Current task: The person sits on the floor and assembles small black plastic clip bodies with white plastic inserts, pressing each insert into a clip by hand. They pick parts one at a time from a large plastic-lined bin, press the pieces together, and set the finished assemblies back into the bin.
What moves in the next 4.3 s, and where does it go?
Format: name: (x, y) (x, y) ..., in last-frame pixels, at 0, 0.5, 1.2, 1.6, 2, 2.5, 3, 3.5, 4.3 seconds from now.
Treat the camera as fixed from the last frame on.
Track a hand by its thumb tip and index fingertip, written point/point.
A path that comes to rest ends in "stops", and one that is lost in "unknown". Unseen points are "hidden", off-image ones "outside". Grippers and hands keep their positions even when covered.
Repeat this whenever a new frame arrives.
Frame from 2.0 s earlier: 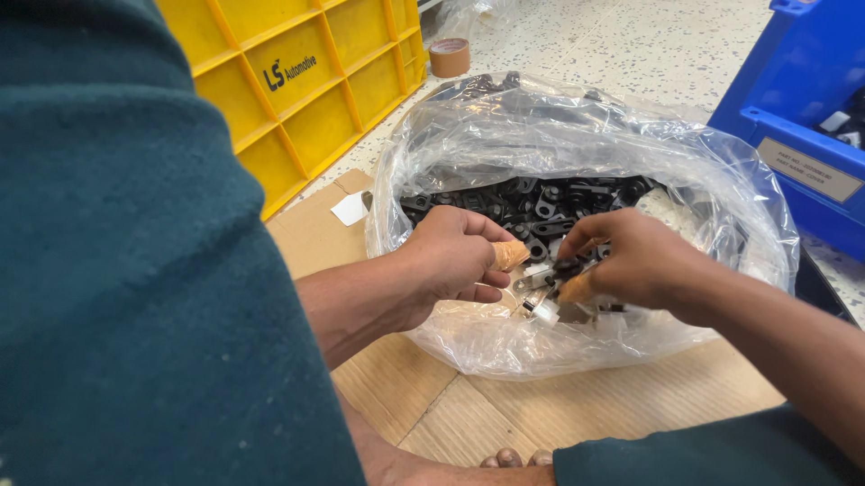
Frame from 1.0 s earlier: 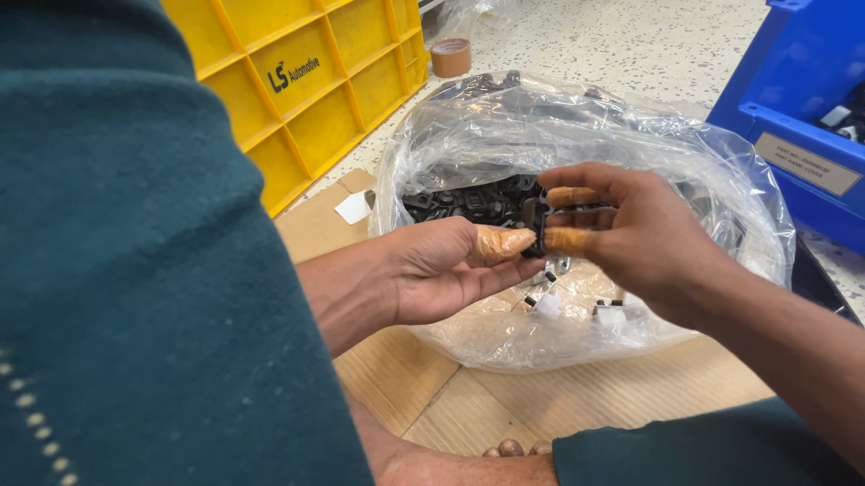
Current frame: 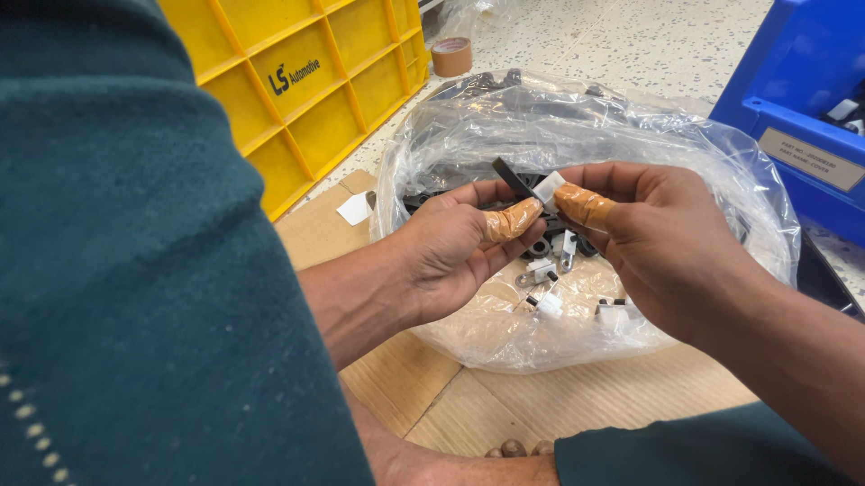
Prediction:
black plastic clip body: (512, 180) (520, 179) (553, 184) (541, 208) (532, 207) (532, 223) (554, 210) (550, 241) (585, 236)
white insert with metal tab: (549, 189) (556, 193) (563, 222) (552, 186) (549, 179) (554, 185) (551, 183) (550, 217) (594, 211)
left hand: (526, 208)/(527, 191) (526, 217)/(529, 191) (535, 217)/(537, 180) (534, 190)/(548, 205) (528, 199)/(534, 178) (536, 200)/(546, 186) (525, 172)/(546, 179) (538, 194)/(554, 212) (580, 190)/(592, 203)
right hand: (568, 197)/(555, 186) (568, 209)/(556, 190) (588, 203)/(554, 210) (561, 201)/(554, 176) (551, 202)/(547, 193) (550, 214)/(556, 188) (586, 199)/(553, 201) (596, 166)/(566, 199) (595, 172)/(558, 174)

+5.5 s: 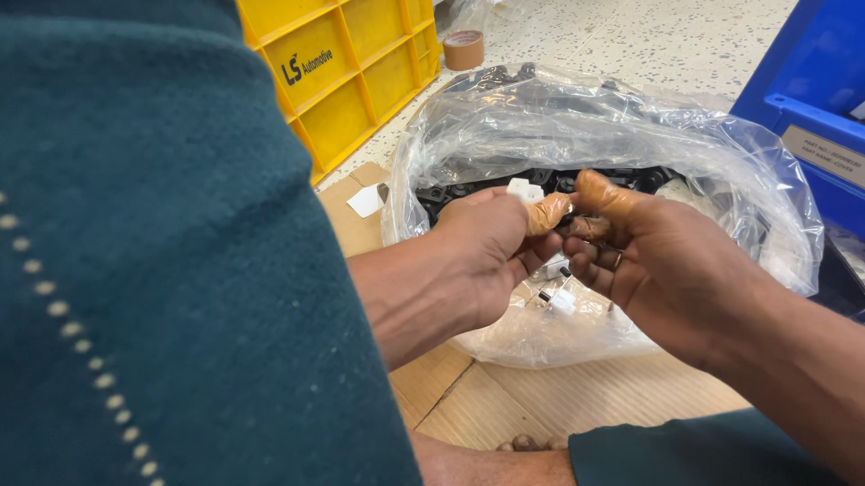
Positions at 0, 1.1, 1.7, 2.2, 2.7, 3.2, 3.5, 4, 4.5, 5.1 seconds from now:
black plastic clip body: (568, 213) (607, 242) hidden hidden hidden hidden hidden hidden hidden hidden
white insert with metal tab: (524, 193) (575, 195) hidden hidden hidden hidden hidden hidden hidden hidden
black plastic clip body: hidden hidden hidden hidden (533, 220) (531, 180) (537, 159) (558, 160) (575, 190) (553, 194)
white insert with metal tab: (654, 293) (654, 293) (654, 293) (654, 293) (612, 262) (594, 180) (586, 178) (596, 169) (597, 178) (573, 166)
left hand: (560, 204)/(555, 205) (604, 220)/(611, 217) (471, 196)/(490, 191) (524, 231)/(550, 204) (531, 239)/(535, 216) (543, 204)/(552, 194) (539, 201)/(552, 177) (547, 182)/(564, 169) (540, 180)/(544, 161) (544, 187)/(551, 176)
right hand: (596, 182)/(566, 206) (602, 183)/(576, 182) (821, 32)/(791, 15) (654, 316)/(646, 270) (628, 292)/(623, 277) (602, 204)/(580, 190) (585, 197)/(569, 184) (598, 189)/(583, 166) (605, 198)/(582, 188) (582, 192)/(576, 181)

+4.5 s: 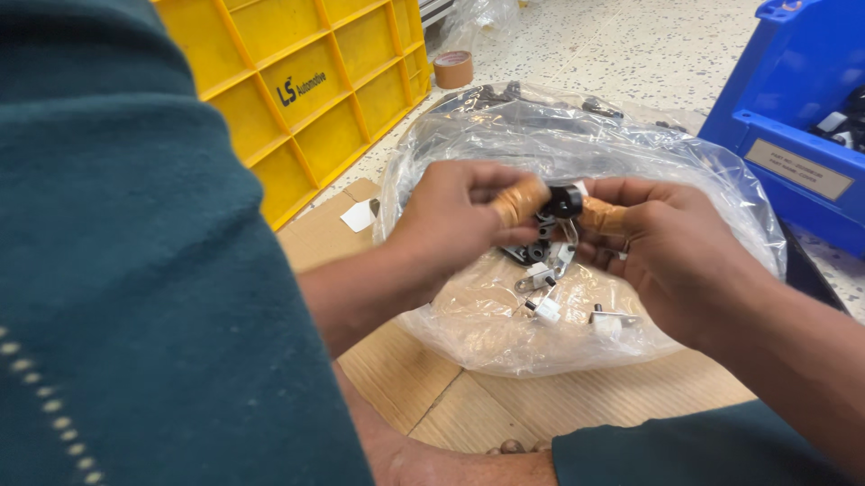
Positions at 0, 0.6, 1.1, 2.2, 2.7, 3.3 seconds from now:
black plastic clip body: (561, 203) (540, 207) (555, 254) (592, 249) (568, 255) (565, 224)
white insert with metal tab: (578, 192) (555, 181) (555, 226) (591, 225) (579, 234) (528, 189)
left hand: (527, 194)/(530, 176) (530, 200)/(538, 190) (545, 215)/(560, 225) (575, 205)/(585, 216) (573, 201)/(576, 220) (560, 205)/(569, 207)
right hand: (590, 210)/(568, 201) (567, 205)/(562, 194) (594, 184)/(572, 182) (607, 158)/(573, 177) (584, 177)/(553, 197) (579, 187)/(555, 208)

